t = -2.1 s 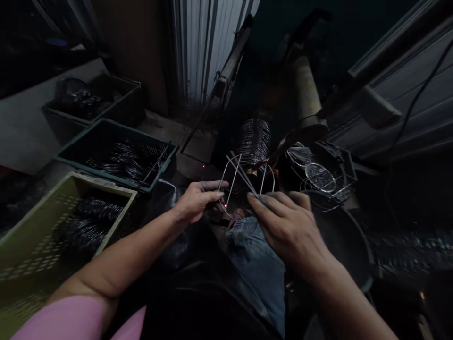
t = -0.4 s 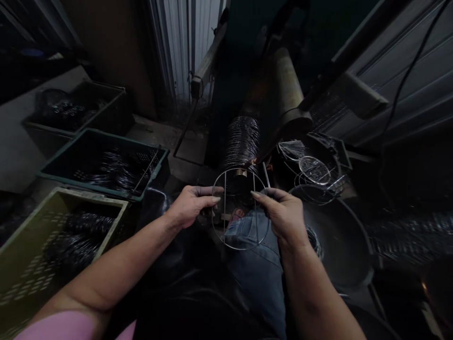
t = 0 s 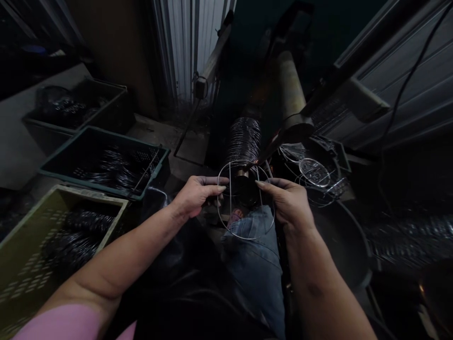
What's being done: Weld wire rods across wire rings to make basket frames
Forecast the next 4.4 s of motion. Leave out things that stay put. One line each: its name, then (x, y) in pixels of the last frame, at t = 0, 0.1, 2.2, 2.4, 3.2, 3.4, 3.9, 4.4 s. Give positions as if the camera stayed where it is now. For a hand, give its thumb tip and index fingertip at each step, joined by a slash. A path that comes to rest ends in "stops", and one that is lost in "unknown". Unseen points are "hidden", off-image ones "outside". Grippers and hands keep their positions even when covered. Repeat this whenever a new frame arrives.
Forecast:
wire ring with crossbars: (246, 200) (245, 200) (252, 192) (246, 181) (236, 169) (236, 171) hidden hidden
small bunch of straight wire rods: (269, 173) (269, 173) (283, 173) (276, 173) (266, 166) (267, 170) (344, 226) (350, 249)
left hand: (227, 188)/(228, 181) (227, 187)/(228, 180) (241, 175)/(245, 171) (227, 176)/(228, 163) (220, 159)/(221, 147) (222, 166)/(220, 154) (221, 228)/(214, 217) (215, 231)/(214, 224)
right hand: (258, 181)/(264, 182) (259, 181)/(264, 183) (273, 186)/(274, 187) (264, 182)/(263, 185) (249, 179)/(254, 173) (251, 183)/(256, 175) (317, 226)/(322, 227) (332, 246)/(333, 248)

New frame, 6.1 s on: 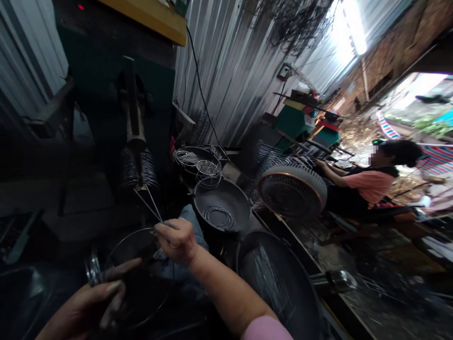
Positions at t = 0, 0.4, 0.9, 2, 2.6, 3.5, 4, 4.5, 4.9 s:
small bunch of straight wire rods: (151, 204) (175, 191) (206, 192) (135, 238) (133, 224) (133, 205) hidden hidden hidden
bunch of wire rings: (101, 271) (86, 277) (111, 255) (95, 246) (104, 222) (107, 203) (80, 223) (57, 232) (61, 225)
wire ring with crossbars: (140, 279) (169, 252) (169, 250) (146, 231) (153, 214) (153, 201) (138, 218) (127, 224) (129, 215)
right hand: (156, 233)/(153, 229) (176, 217)/(172, 217) (193, 224)/(192, 210) (145, 272)/(133, 250) (149, 253)/(135, 239) (144, 229)/(134, 220) (157, 242)/(141, 229) (148, 245)/(134, 234) (149, 236)/(136, 225)

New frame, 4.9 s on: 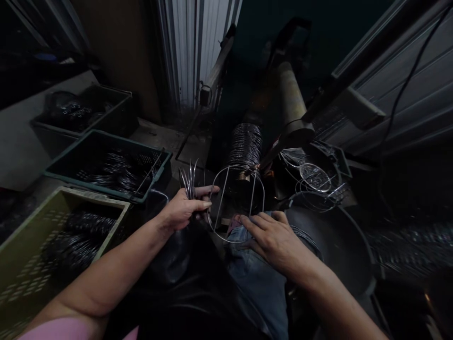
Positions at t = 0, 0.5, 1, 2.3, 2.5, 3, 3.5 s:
bunch of wire rings: (189, 183) (193, 182) (192, 211) (196, 184) (197, 179) (206, 178) (221, 175)
wire ring with crossbars: (236, 204) (241, 200) (240, 198) (243, 207) (245, 202) (251, 210) (265, 207)
left hand: (212, 205)/(218, 188) (216, 199)/(222, 185) (209, 211)/(213, 206) (223, 198)/(225, 190) (226, 193)/(228, 186) (232, 196)/(235, 189) (246, 192)/(249, 185)
right hand: (247, 238)/(239, 218) (254, 232)/(245, 214) (210, 206)/(208, 203) (258, 188)/(259, 192) (258, 182)/(260, 185) (267, 191)/(271, 194) (280, 191)/(285, 193)

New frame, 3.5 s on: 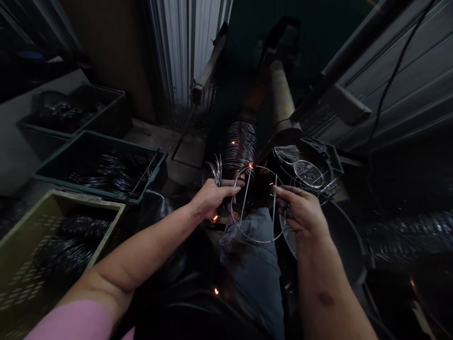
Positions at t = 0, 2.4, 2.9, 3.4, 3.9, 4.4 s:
bunch of wire rings: (216, 174) (215, 239) (208, 235) (197, 215) (204, 208) (212, 195)
wire ring with crossbars: hidden (239, 267) (236, 255) (233, 227) (247, 220) (258, 211)
bunch of straight wire rods: hidden hidden hidden (283, 238) (224, 212) (231, 201)
left hand: (240, 190)/(243, 183) (222, 271)/(225, 246) (218, 261)/(221, 239) (217, 232)/(218, 213) (227, 228)/(231, 209) (235, 215)/(239, 199)

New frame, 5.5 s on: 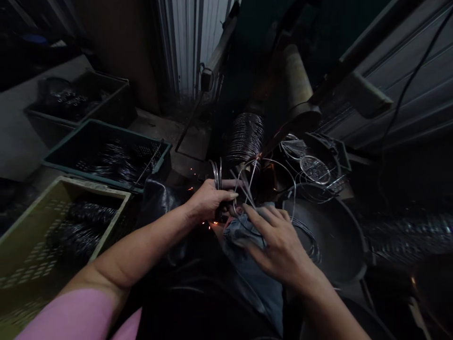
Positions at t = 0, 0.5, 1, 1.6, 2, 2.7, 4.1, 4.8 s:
bunch of wire rings: (217, 178) (185, 188) (191, 177) (194, 173) (190, 194) (187, 192) (213, 168) (198, 182)
wire ring with crossbars: (267, 195) (233, 207) (237, 196) (242, 187) (239, 188) (234, 215) (261, 198) (262, 195)
bunch of straight wire rods: (245, 188) (229, 202) (233, 191) (240, 180) (217, 167) (257, 189) (284, 176) (290, 173)
left hand: (238, 195)/(243, 182) (209, 206)/(215, 192) (213, 194)/(219, 183) (218, 185)/(223, 174) (205, 188)/(213, 186) (211, 212)/(216, 200) (238, 186)/(243, 177) (214, 201)/(218, 182)
right hand: (247, 234)/(243, 206) (238, 242)/(235, 221) (244, 232)/(239, 208) (251, 221)/(246, 200) (242, 199)/(229, 188) (257, 203)/(254, 207) (284, 187)/(284, 189) (287, 187)/(289, 187)

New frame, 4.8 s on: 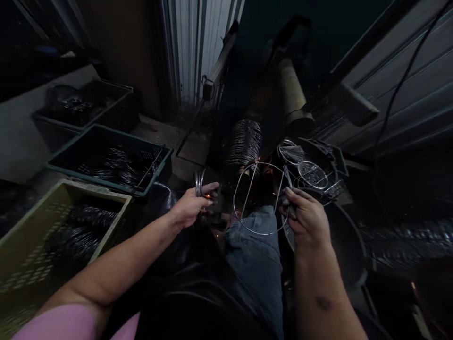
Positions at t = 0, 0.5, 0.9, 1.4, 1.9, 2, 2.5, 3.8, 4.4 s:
bunch of wire rings: (200, 185) (186, 212) (201, 218) (205, 221) (207, 222) (194, 228) (198, 217) (218, 190) (225, 181)
bunch of straight wire rods: (287, 178) (252, 191) (231, 199) (242, 208) (226, 203) (236, 202) (271, 205) (234, 196) (239, 188)
wire ring with crossbars: hidden hidden hidden hidden hidden (216, 228) (239, 232) (260, 207) (267, 197)
left hand: (215, 204)/(219, 185) (194, 235)/(209, 208) (197, 240)/(215, 216) (213, 239)/(223, 222) (208, 255)/(224, 236) (207, 247)/(221, 227) (215, 236)/(219, 217) (238, 208)/(242, 193) (243, 199)/(248, 185)

